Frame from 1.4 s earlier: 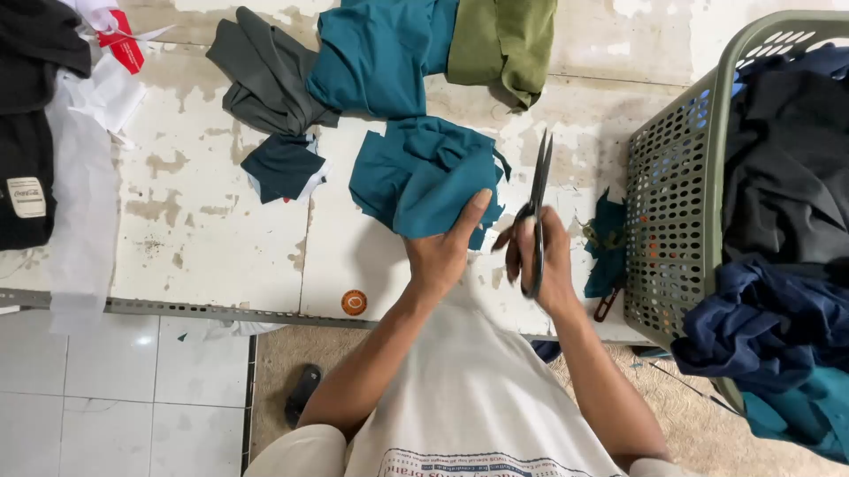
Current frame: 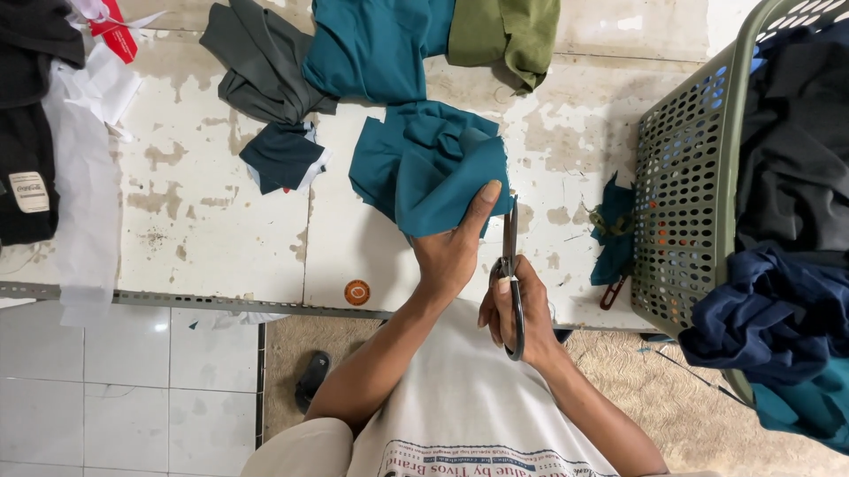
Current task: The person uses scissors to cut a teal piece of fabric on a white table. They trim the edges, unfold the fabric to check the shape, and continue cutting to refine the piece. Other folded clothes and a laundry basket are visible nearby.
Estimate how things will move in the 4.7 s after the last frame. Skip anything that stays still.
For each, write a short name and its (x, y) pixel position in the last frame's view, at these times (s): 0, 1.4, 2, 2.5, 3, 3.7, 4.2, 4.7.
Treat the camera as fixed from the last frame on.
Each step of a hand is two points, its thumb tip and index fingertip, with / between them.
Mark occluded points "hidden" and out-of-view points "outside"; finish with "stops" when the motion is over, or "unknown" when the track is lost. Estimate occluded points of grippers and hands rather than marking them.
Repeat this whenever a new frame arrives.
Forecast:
left hand: (494, 187)/(491, 174) (498, 183)/(497, 175) (498, 182)/(497, 173) (500, 186)/(496, 170) (501, 186)/(497, 169) (504, 189)/(497, 170) (505, 194)/(504, 182) (510, 195)/(507, 187)

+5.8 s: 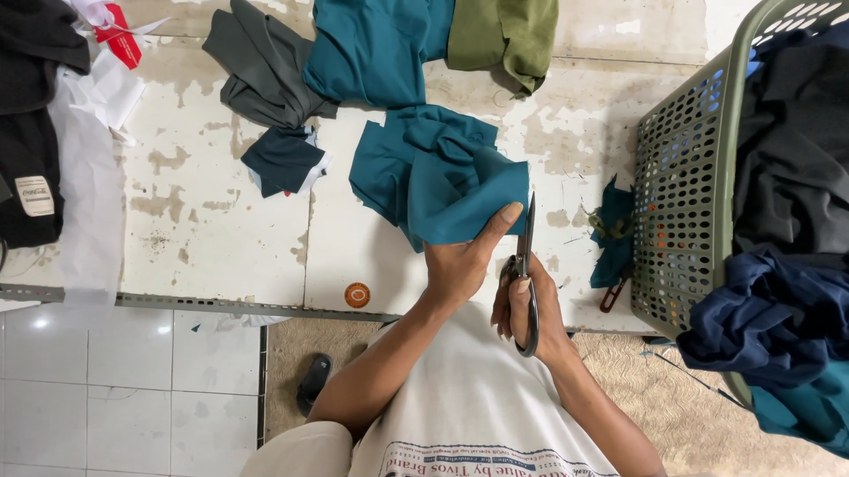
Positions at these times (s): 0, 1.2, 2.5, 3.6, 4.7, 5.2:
left hand: (512, 207)/(510, 194) (512, 211)/(512, 201) (517, 227)/(513, 221) (527, 218)/(514, 206) stops

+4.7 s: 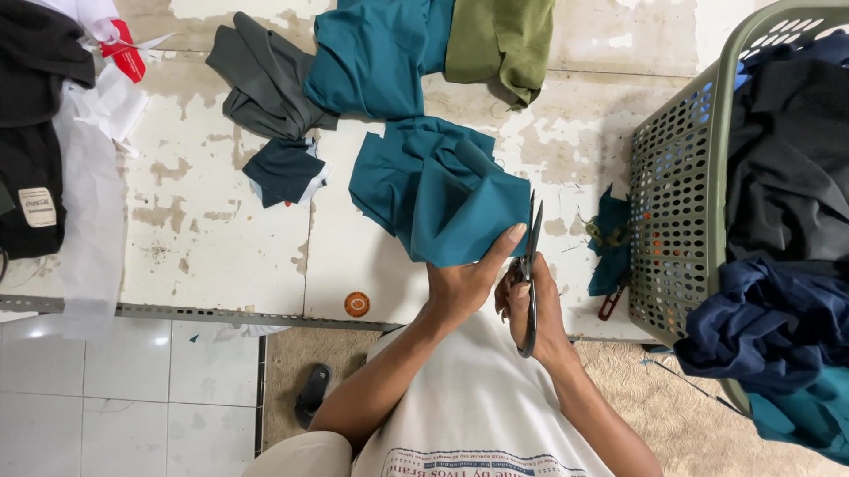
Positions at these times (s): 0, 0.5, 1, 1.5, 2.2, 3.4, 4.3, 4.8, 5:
black-handled scissors: (527, 268) (527, 268) (527, 266) (527, 268) (582, 203) (564, 184) (540, 211) (547, 229) (555, 237)
teal fabric piece: (464, 212) (467, 212) (469, 212) (468, 210) (467, 226) (463, 222) (453, 186) (450, 199) (461, 243)
left hand: (516, 222)/(513, 218) (518, 227)/(513, 216) (522, 228)/(515, 217) (517, 231)/(511, 223) (523, 263)/(513, 249) (446, 206)/(421, 110) (450, 143)/(445, 175) (478, 196)/(434, 121) (416, 240)/(473, 195)
right hand: (521, 277)/(507, 278) (520, 271)/(508, 284) (516, 270)/(511, 284) (530, 278)/(500, 276) (527, 203)/(544, 215) (498, 203)/(524, 204) (489, 239)/(516, 228) (491, 252)/(522, 242) (500, 256)/(530, 247)

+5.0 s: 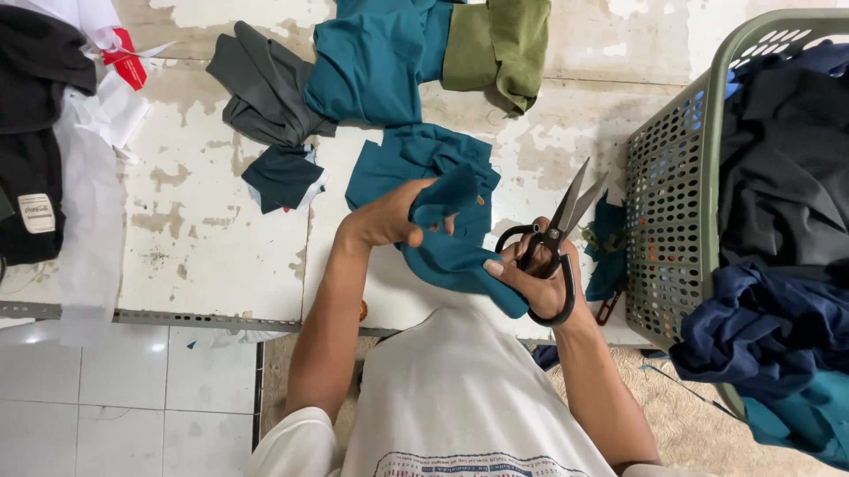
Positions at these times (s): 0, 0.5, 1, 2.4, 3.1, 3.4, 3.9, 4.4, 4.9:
black-handled scissors: (550, 242) (559, 231) (531, 246) (527, 254) stops
teal fabric piece: (458, 249) (449, 233) (425, 234) (446, 248) (450, 251) (447, 249) (448, 250) (446, 250) (430, 243)
left hand: (413, 246)/(470, 201) (442, 228)/(443, 190) (452, 211)/(433, 203) (451, 220)/(422, 260) (456, 225)/(427, 267) (437, 221)/(409, 262) (442, 223)/(409, 259) (431, 224)/(408, 263) (411, 205)/(389, 251)
right hand: (496, 262)/(526, 253) (510, 251)/(535, 244) (523, 249)/(538, 257) (461, 216)/(459, 210) (469, 200)/(469, 199) (517, 191)/(513, 192) (503, 223)/(494, 212) (497, 211)/(493, 213) (540, 178)/(536, 185)

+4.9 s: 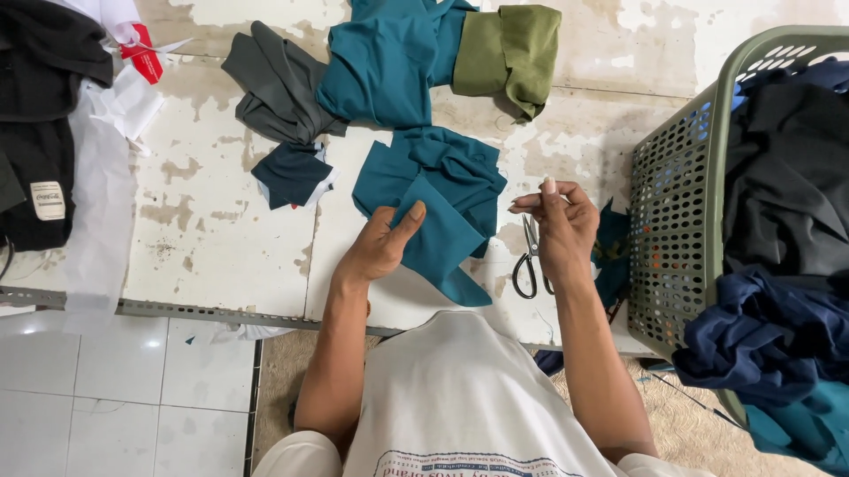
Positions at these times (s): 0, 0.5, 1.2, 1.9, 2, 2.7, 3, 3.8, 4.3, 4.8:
teal fabric piece: (440, 240) (421, 226) (432, 229) (422, 222) (421, 221) (437, 232) (424, 228) (395, 218) (398, 215) (455, 249)
left hand: (423, 202)/(400, 247) (401, 187)/(388, 235) (404, 187)/(392, 235) (395, 172)/(385, 225) (391, 174)/(382, 227) (374, 159)/(375, 214) (351, 158)/(358, 211) (339, 145)/(355, 196) (357, 144)/(361, 188) (478, 269)/(475, 236)
right hand: (549, 181)/(545, 188) (519, 322)/(516, 303) (485, 239)/(483, 232) (469, 253)/(463, 237) (474, 248)/(469, 239) (508, 206)/(504, 212) (531, 190)/(525, 197) (475, 258)/(484, 203) (468, 243)/(483, 201) (476, 253)/(486, 212)

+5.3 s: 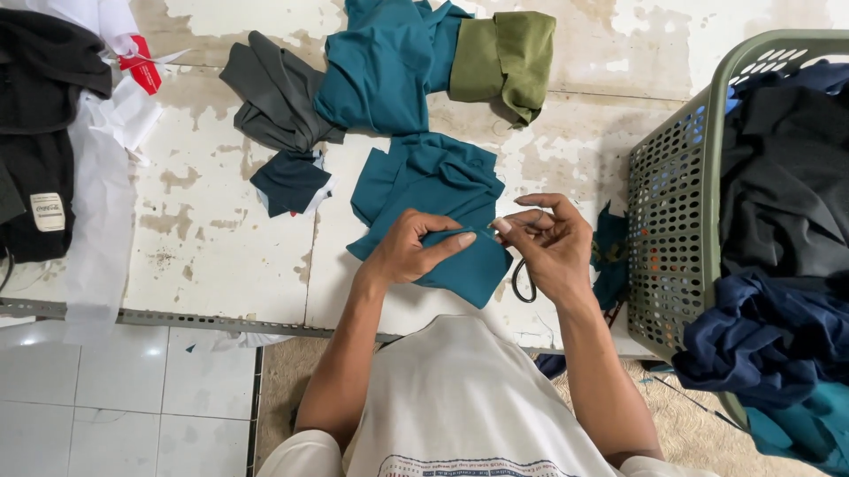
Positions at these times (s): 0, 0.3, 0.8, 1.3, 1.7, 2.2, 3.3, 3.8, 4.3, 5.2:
black-handled scissors: (533, 260) (533, 260) (533, 260) (533, 260) (533, 260) (533, 260) (533, 260) (533, 260) (532, 256) (525, 299)
teal fabric piece: (448, 260) (446, 256) (449, 255) (446, 251) (434, 248) (427, 242) (443, 234) (442, 208) (428, 189) (421, 189)
left hand: (470, 236)/(468, 247) (466, 229)/(472, 241) (464, 227)/(467, 242) (454, 226)/(458, 241) (435, 219)/(439, 235) (428, 210)/(431, 228) (470, 255)/(498, 253) (477, 218)/(462, 204) (483, 214)/(454, 187) (503, 229)/(473, 256)
right hand: (499, 225)/(517, 202) (494, 230)/(510, 192) (495, 230)/(514, 203) (516, 217)/(541, 205) (545, 206)/(574, 200) (517, 331)/(519, 315) (482, 222)/(481, 223) (484, 246)/(478, 248) (528, 287)/(548, 276) (522, 331)/(494, 317)

